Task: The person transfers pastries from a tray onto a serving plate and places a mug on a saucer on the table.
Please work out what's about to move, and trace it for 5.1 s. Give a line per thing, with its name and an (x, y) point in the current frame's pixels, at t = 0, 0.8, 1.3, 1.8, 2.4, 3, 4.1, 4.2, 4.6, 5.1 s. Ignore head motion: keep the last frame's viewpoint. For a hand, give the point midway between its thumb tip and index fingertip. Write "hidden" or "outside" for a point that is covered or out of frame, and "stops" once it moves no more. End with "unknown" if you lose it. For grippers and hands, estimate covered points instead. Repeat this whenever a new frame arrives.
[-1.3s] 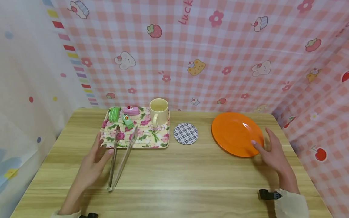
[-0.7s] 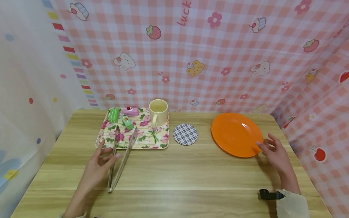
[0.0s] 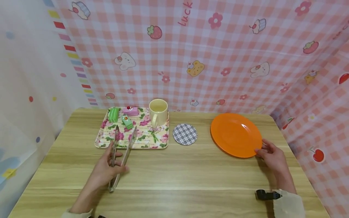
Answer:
metal tongs: (119, 158) (118, 157) (119, 155) (117, 151) (118, 149) (121, 145) stops
left hand: (122, 151) (121, 151) (120, 149) (118, 145) (120, 141) (123, 138) stops

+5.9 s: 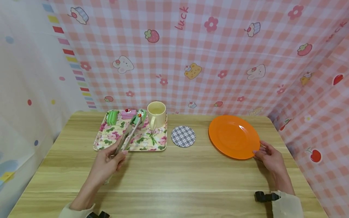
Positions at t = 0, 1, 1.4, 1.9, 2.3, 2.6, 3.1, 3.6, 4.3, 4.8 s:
metal tongs: (123, 145) (139, 142) (148, 142) (160, 143) (169, 144) (175, 144) (183, 143) (194, 142) (203, 140) (208, 140)
green cake slice with fruit topping: (139, 117) (157, 117) (164, 118) (177, 120) (185, 124) (192, 125) (199, 126) (210, 126) (219, 127) (224, 127)
left hand: (128, 141) (141, 141) (148, 141) (160, 143) (167, 144) (174, 144) (182, 142) (192, 141) (202, 139) (207, 138)

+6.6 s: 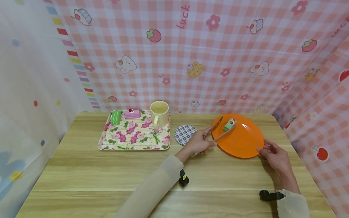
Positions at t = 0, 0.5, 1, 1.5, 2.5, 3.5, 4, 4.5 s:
metal tongs: (212, 137) (209, 139) (202, 140) (195, 142) (175, 137) (154, 130) (139, 129) (126, 130)
left hand: (212, 134) (210, 137) (204, 138) (197, 140) (177, 134) (156, 126) (142, 123) (129, 125)

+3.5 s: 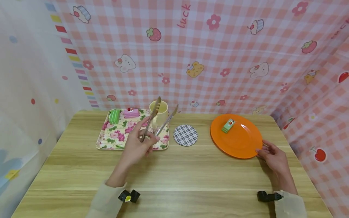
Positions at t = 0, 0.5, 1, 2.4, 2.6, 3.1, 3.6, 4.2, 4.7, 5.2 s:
metal tongs: (153, 130) (138, 128) (125, 130) (108, 134) stops
left hand: (155, 125) (141, 122) (128, 124) (111, 127) stops

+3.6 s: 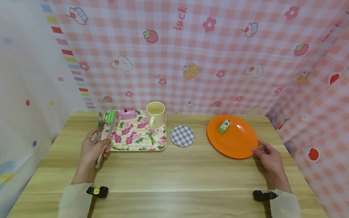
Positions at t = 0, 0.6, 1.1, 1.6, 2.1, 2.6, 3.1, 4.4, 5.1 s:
metal tongs: (104, 138) (104, 136) (104, 137) (103, 137) (106, 138) (110, 138) (115, 137) (128, 134) (135, 133)
green cake slice with fruit topping: (111, 117) (109, 117) (109, 117) (109, 117) (113, 116) (119, 116) (126, 115) (141, 110) (149, 109)
left hand: (107, 131) (106, 130) (105, 131) (105, 130) (109, 131) (113, 132) (118, 131) (131, 131) (139, 129)

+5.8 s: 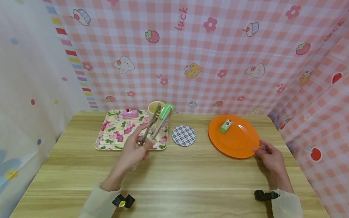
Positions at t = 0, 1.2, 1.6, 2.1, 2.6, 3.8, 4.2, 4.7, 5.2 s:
metal tongs: (150, 134) (180, 144) (188, 148) (199, 150) (209, 153) (212, 149) (211, 147) (213, 149) (213, 152)
green cake slice with fruit topping: (166, 112) (198, 126) (207, 131) (218, 133) (228, 138) (227, 136) (225, 137) (229, 139) (231, 141)
left hand: (154, 131) (182, 142) (191, 146) (201, 146) (210, 149) (212, 145) (212, 143) (214, 146) (214, 149)

